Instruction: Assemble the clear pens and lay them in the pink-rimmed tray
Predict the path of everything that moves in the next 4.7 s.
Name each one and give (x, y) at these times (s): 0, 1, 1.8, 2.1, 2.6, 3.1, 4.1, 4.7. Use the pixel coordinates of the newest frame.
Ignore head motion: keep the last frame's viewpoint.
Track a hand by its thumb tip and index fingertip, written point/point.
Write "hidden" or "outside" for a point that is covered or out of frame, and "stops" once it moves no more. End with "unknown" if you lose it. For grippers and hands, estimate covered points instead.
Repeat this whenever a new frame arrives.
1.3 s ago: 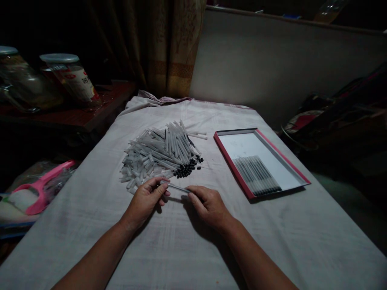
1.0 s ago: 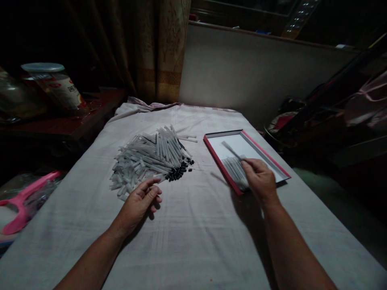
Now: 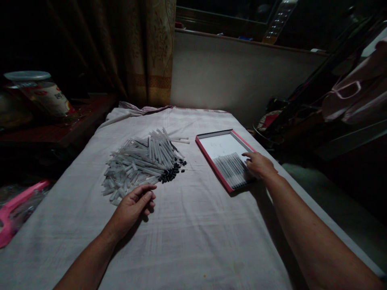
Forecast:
clear pen barrel: hidden (177, 155) (165, 177) (158, 192) (153, 188) (154, 185) (157, 188) (156, 188)
thin ink refill: hidden hidden hidden hidden hidden (186, 174) (165, 183) hidden
left hand: (156, 193)/(155, 189) (154, 193)/(155, 190) (151, 196)/(154, 187) (154, 198)/(157, 191) (149, 194)/(152, 186) (147, 192)/(152, 184) (151, 196)/(156, 186) (151, 195)/(155, 186)
right hand: (247, 161)/(241, 155) (185, 160)/(184, 161) (180, 176)/(178, 175) (168, 186)/(166, 185) (169, 172)/(169, 174) (205, 161)/(205, 162) (176, 179)/(171, 179) (174, 179)/(172, 178)

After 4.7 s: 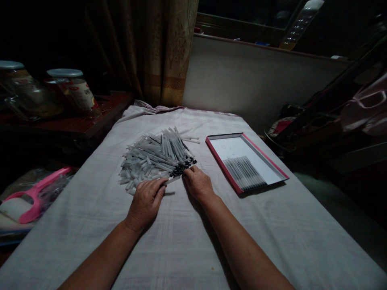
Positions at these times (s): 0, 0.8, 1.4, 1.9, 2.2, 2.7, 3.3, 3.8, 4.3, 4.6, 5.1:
clear pen barrel: (169, 181) (176, 187) (177, 191) (177, 191) (177, 190) (177, 189) (177, 190) (178, 190) (178, 191) (179, 192) (189, 177)
left hand: (164, 188)/(168, 180) (169, 192)/(174, 187) (169, 195)/(175, 189) (169, 194)/(175, 188) (169, 194)/(174, 188) (169, 193)/(174, 188) (169, 194)/(175, 188) (170, 195)/(176, 189) (170, 195)/(176, 189) (171, 194)/(176, 189) (156, 180)/(157, 178)
right hand: (185, 175)/(183, 175) (187, 187)/(185, 185) (188, 186)/(190, 200) (189, 190)/(186, 194) (190, 191)/(188, 192) (190, 191)/(186, 189) (189, 191)/(185, 190) (189, 189)/(189, 198) (189, 189)/(189, 199) (186, 193)/(181, 191) (202, 174)/(202, 176)

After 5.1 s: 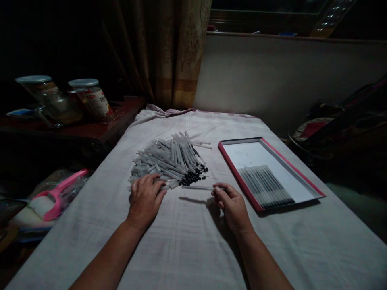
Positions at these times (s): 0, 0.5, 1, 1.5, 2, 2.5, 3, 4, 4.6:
clear pen barrel: (199, 188) (196, 191) (191, 197) (191, 210) (203, 191) (279, 177) (278, 179) hidden (283, 184)
clear pen cap: hidden (175, 190) (176, 198) hidden hidden hidden hidden hidden hidden
left hand: (164, 188)/(165, 186) (169, 196)/(173, 189) (174, 202)/(179, 197) (182, 211)/(185, 208) (179, 202)/(180, 184) (181, 200)/(182, 191) (181, 201)/(183, 193) stops
right hand: (214, 187)/(213, 188) (215, 188)/(213, 190) (204, 199)/(202, 200) (200, 213)/(199, 224) (218, 196)/(211, 194) (284, 180)/(280, 177) (280, 177)/(275, 173) (264, 168)/(260, 158) (191, 169)/(194, 171)

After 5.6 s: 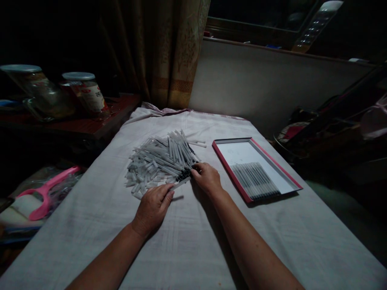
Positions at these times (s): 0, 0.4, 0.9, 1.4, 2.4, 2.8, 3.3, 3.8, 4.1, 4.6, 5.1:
clear pen barrel: (177, 185) (177, 182) (176, 181) (179, 180) (183, 188) (184, 188) (186, 191) stops
thin ink refill: (188, 163) (198, 158) (209, 164) (188, 175) hidden hidden hidden hidden hidden hidden hidden
left hand: (173, 192)/(174, 186) (171, 189)/(174, 182) (170, 188)/(173, 181) (172, 190)/(175, 182) (175, 194)/(179, 187) (176, 195)/(180, 189) (176, 197)/(182, 191) stops
right hand: (192, 169)/(191, 168) (209, 160)/(207, 160) (226, 153)/(224, 156) (195, 171)/(191, 171) (200, 188)/(196, 186) (200, 190)/(194, 186) (200, 189)/(199, 196) (199, 192)/(198, 197) (200, 193)/(199, 193) stops

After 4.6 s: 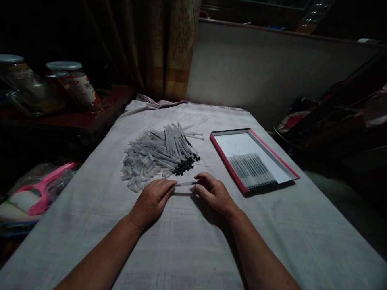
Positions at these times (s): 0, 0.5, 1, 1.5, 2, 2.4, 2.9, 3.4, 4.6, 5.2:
clear pen barrel: (183, 184) (182, 185) (182, 185) (183, 186) (186, 188) (190, 188) (199, 188) (203, 187) (189, 207) (188, 207)
clear pen cap: hidden hidden hidden hidden hidden hidden hidden (170, 179) (177, 206) hidden
left hand: (173, 189)/(177, 185) (173, 190)/(178, 185) (173, 191)/(178, 185) (174, 191)/(180, 185) (176, 193)/(182, 187) (172, 187)/(176, 183) (167, 175)/(165, 172) (168, 183)/(168, 182) (178, 211)/(178, 208) (178, 211)/(178, 208)
right hand: (196, 186)/(194, 183) (196, 186)/(193, 184) (196, 186)/(194, 189) (196, 184)/(200, 196) (197, 187)/(195, 191) (204, 190)/(199, 191) (211, 188)/(205, 187) (216, 184)/(213, 183) (202, 207)/(196, 209) (199, 206)/(193, 209)

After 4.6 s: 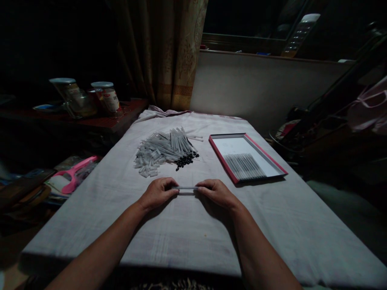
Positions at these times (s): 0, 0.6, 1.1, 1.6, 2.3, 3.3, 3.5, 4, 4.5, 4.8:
clear pen barrel: (187, 188) (186, 187) (241, 149) (258, 160) (256, 164) stops
clear pen barrel: hidden hidden hidden hidden hidden (188, 143) (187, 143) (179, 170) (176, 167) (175, 168)
left hand: (178, 192)/(178, 190) (178, 191)/(178, 191) (178, 186)/(179, 176) (177, 184)/(179, 181) (177, 184)/(179, 182) (173, 174)/(175, 175) (173, 176)/(176, 176) (175, 172)/(178, 166) (172, 171)/(177, 167) (172, 171)/(176, 167)
right hand: (197, 189)/(193, 192) (195, 188)/(191, 192) (243, 157)/(240, 155) (262, 164)/(259, 160) (260, 168)/(257, 166) (189, 148)/(191, 149) (191, 147)/(192, 149) (188, 171)/(185, 172) (198, 162)/(198, 162) (204, 159)/(203, 161)

